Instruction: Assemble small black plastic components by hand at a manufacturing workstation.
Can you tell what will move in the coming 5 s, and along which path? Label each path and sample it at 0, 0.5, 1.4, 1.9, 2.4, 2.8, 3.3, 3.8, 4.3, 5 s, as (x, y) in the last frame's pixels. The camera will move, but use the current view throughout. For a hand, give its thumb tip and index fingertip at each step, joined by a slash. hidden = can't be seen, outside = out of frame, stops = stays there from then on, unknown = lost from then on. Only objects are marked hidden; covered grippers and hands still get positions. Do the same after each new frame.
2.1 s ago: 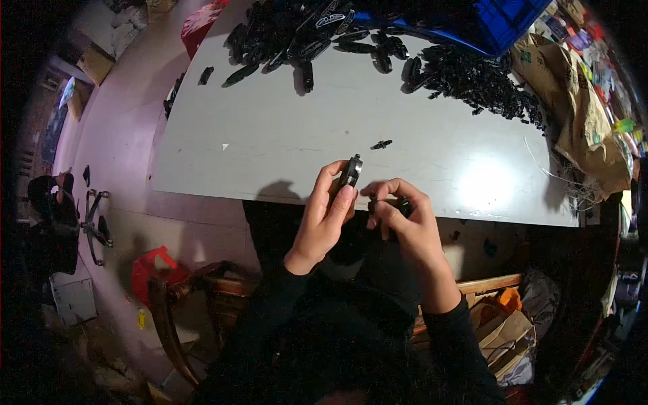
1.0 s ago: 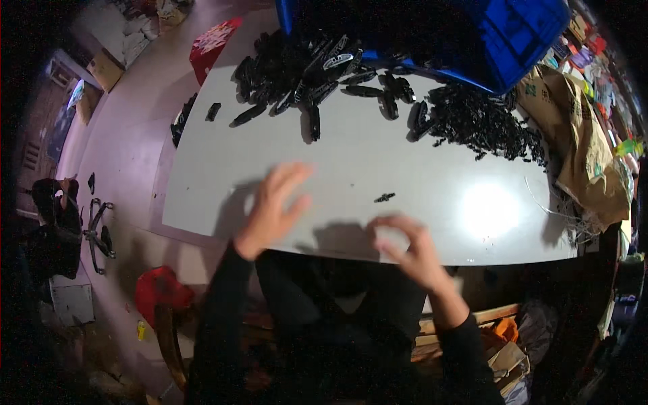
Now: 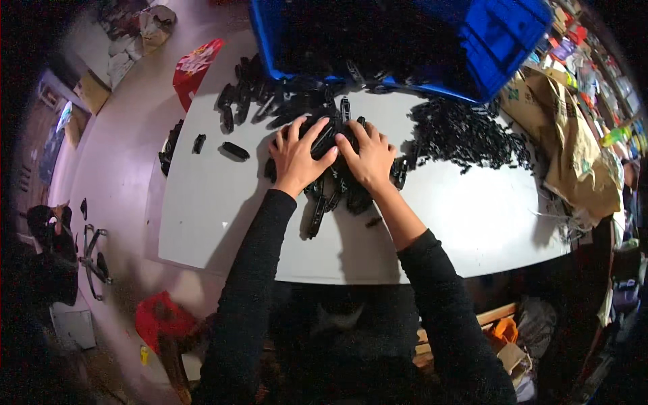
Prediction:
pile of long black plastic housings: (329, 162) (320, 173) stops
heap of small black plastic clips: (437, 130) (440, 139) (420, 207) (428, 207) stops
long black plastic housing: hidden (374, 241) (374, 241) (374, 245) (370, 272) (382, 280) (370, 299) hidden hidden hidden
long black plastic housing: hidden hidden (304, 251) (304, 251) (304, 251) (304, 251) (304, 251) (293, 256) (351, 274) (365, 290)
small black plastic clip: hidden hidden hidden (412, 244) (404, 273) (384, 290) hidden hidden hidden hidden
small black plastic clip: hidden hidden hidden (387, 254) (387, 254) (387, 254) (387, 254) (377, 271) (356, 291) hidden
left hand: (332, 150)/(324, 120) (371, 247)/(364, 199) (411, 282)/(418, 268) (367, 253)/(366, 239) (369, 280)/(369, 267) (380, 297)/(377, 265) (357, 312)/(360, 279) (285, 267)/(292, 246) (350, 292)/(345, 260) (360, 307)/(355, 269)
right hand: (337, 140)/(350, 122) (423, 116)/(429, 100) (414, 188)/(414, 169) (420, 253)/(422, 245) (406, 277)/(408, 276) (386, 297)/(384, 296) (369, 303)/(371, 296) (382, 272)/(384, 272) (356, 294)/(357, 293) (365, 296)/(372, 276)

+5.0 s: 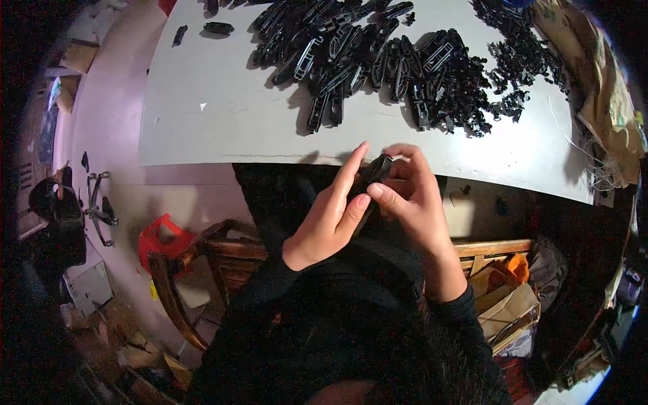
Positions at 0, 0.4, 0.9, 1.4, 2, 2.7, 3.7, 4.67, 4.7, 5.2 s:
long black plastic housing: (375, 174) (372, 170) (374, 191) hidden hidden hidden hidden hidden hidden hidden
long black plastic housing: (317, 111) (317, 111) (317, 111) (307, 113) (344, 139) hidden hidden hidden hidden hidden
long black plastic housing: (336, 108) (336, 108) (336, 108) (336, 108) (336, 108) (336, 108) (327, 116) (358, 150) (361, 149) (385, 155)
left hand: (367, 196)/(361, 144) (369, 198)/(361, 149) (363, 218)/(366, 173) (298, 130)/(287, 94) (340, 163)/(335, 126) (350, 155)/(345, 144) (319, 127)/(309, 116) (364, 166)/(358, 142) (367, 167)/(361, 142) (383, 178)/(376, 133)
right hand: (375, 183)/(384, 158) (370, 191)/(373, 197) (363, 200)/(368, 190) (450, 126)/(456, 123) (360, 170)/(365, 170) (391, 187)/(393, 173) (441, 127)/(443, 116) (421, 146)/(434, 138) (417, 150)/(430, 143) (386, 183)/(387, 176)

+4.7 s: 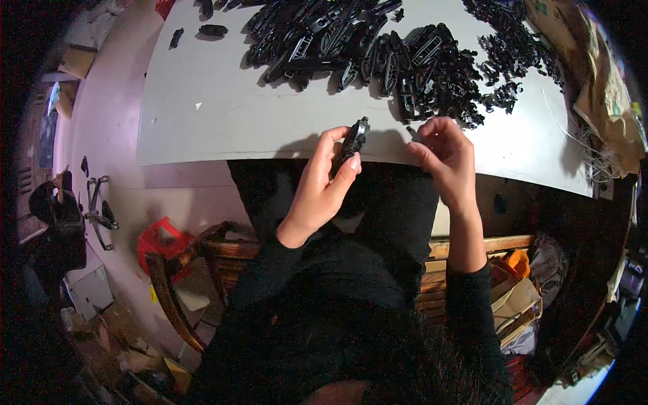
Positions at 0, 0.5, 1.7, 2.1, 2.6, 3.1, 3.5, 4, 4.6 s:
long black plastic housing: (352, 142) (376, 146) (445, 151) (447, 135) (455, 171) (440, 188) (442, 182) hidden hidden
long black plastic housing: (407, 99) (407, 99) (407, 99) (407, 115) (406, 136) (414, 148) (425, 174) hidden hidden
long black plastic housing: hidden hidden hidden hidden hidden hidden (392, 77) (382, 93) (370, 114)
small black plastic clip: hidden hidden hidden hidden (425, 110) (425, 110) (425, 110) (421, 114) (415, 120)
left hand: (359, 160)/(354, 136) (375, 170)/(367, 126) (402, 150)/(422, 117) (392, 110)/(411, 98) (406, 152)/(400, 124) (407, 183)/(414, 125) (407, 199)/(423, 149) (391, 91)/(386, 78) (367, 127)/(370, 113)
right hand: (410, 143)/(423, 135) (379, 176)/(380, 168) (443, 158)/(442, 139) (424, 130)/(435, 128) (432, 158)/(432, 153) (414, 181)/(408, 170) (405, 178)/(407, 171) (416, 112)/(424, 109) (416, 122)/(425, 123)

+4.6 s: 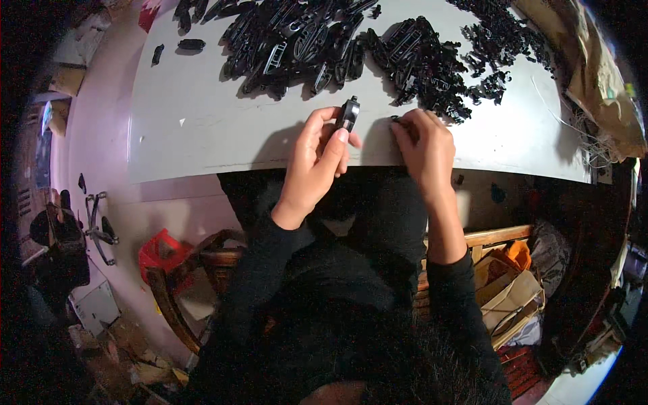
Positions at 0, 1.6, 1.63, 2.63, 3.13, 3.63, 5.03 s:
long black plastic housing: (346, 118) (414, 149) (420, 146) (415, 178) (396, 179) (401, 178) hidden
long black plastic housing: hidden hidden hidden (352, 126) (365, 136) (379, 170) hidden
left hand: (346, 132)/(349, 116) (343, 142)/(351, 99) (328, 125)/(333, 86) (343, 136)/(362, 130) (362, 158)/(357, 112) (362, 191)/(371, 143) (338, 131)/(343, 116)
right hand: (398, 121)/(409, 121) (417, 140)/(421, 139) (423, 138)/(426, 137) (388, 161)/(390, 163) (374, 175)/(375, 169) (364, 173)/(371, 175) (443, 137)/(439, 139)

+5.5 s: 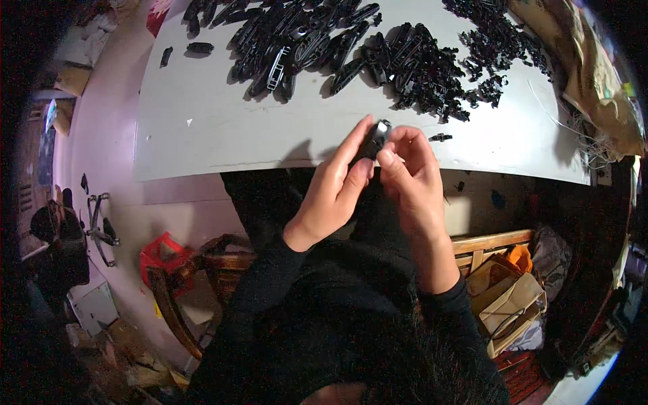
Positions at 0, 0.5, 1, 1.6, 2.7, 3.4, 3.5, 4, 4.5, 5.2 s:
long black plastic housing: (376, 140) (457, 153) (439, 169) (408, 176) (475, 130) (416, 158) (415, 154) (399, 176) hidden hidden
long black plastic housing: (346, 76) (351, 73) (342, 111) (364, 124) hidden hidden hidden hidden hidden hidden
long black plastic housing: hidden hidden hidden (349, 64) (356, 58) (371, 111) (382, 119) (374, 170) hidden hidden
small black plastic clip: (439, 138) (439, 138) (412, 153) (375, 165) hidden hidden hidden hidden hidden hidden
left hand: (369, 161)/(366, 120) (362, 100)/(363, 79) (332, 111)/(340, 100) (355, 142)/(362, 111) (359, 74)/(347, 57) (366, 133)/(364, 102) (375, 146)/(372, 101) (361, 194)/(367, 141) (300, 81)/(286, 71) (327, 128)/(340, 122)
right hand: (382, 148)/(384, 151) (439, 141)/(449, 131) (414, 163)/(416, 158) (379, 167)/(383, 163) (468, 122)/(470, 114) (390, 152)/(386, 144) (384, 148)/(380, 138) (360, 180)/(363, 173) (453, 117)/(456, 120) (400, 156)/(400, 156)

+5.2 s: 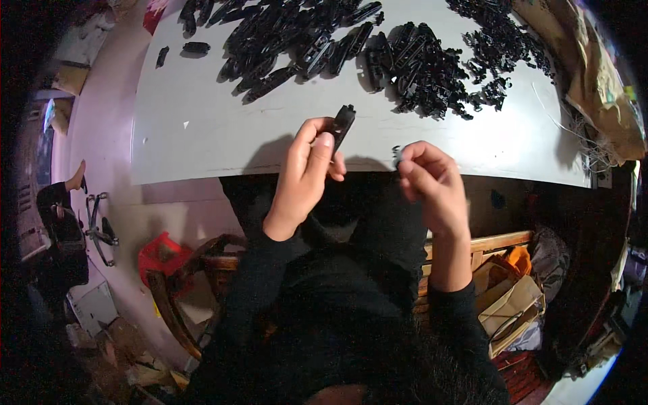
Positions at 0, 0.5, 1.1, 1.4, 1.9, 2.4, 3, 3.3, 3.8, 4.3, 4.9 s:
long black plastic housing: (340, 128) (352, 130) (382, 163) (490, 133) (469, 156) (416, 173) (412, 168) (410, 172) (407, 172) (457, 154) (468, 116)
long black plastic housing: (269, 83) (269, 83) (269, 83) (276, 77) (297, 111) (362, 138) (372, 147) (372, 147) (383, 152) (448, 152) hidden
long black plastic housing: (374, 70) (374, 70) (374, 70) (374, 70) (374, 70) (374, 70) (374, 70) (374, 70) (374, 70) (378, 71) (376, 126)
small black plastic clip: (397, 155) (358, 166) hidden hidden hidden hidden hidden hidden hidden hidden hidden
small black plastic clip: hidden hidden hidden hidden (443, 141) (382, 163) (371, 163) hidden hidden hidden hidden
left hand: (327, 132)/(341, 125) (348, 150)/(345, 112) (373, 185)/(375, 140) (291, 96)/(274, 75) (298, 123)/(291, 103) (356, 152)/(360, 125) (371, 170)/(365, 122) (372, 172)/(363, 120) (372, 175)/(374, 133) (367, 87)/(383, 57) (375, 142)/(374, 115)
right hand: (402, 162)/(402, 161) (364, 171)/(366, 170) (373, 168)/(381, 171) (472, 128)/(475, 123) (443, 149)/(447, 148) (381, 174)/(384, 170) (377, 162)/(387, 150) (377, 163)/(382, 167) (380, 159)/(388, 162) (471, 125)/(466, 119) (464, 111)/(465, 98)

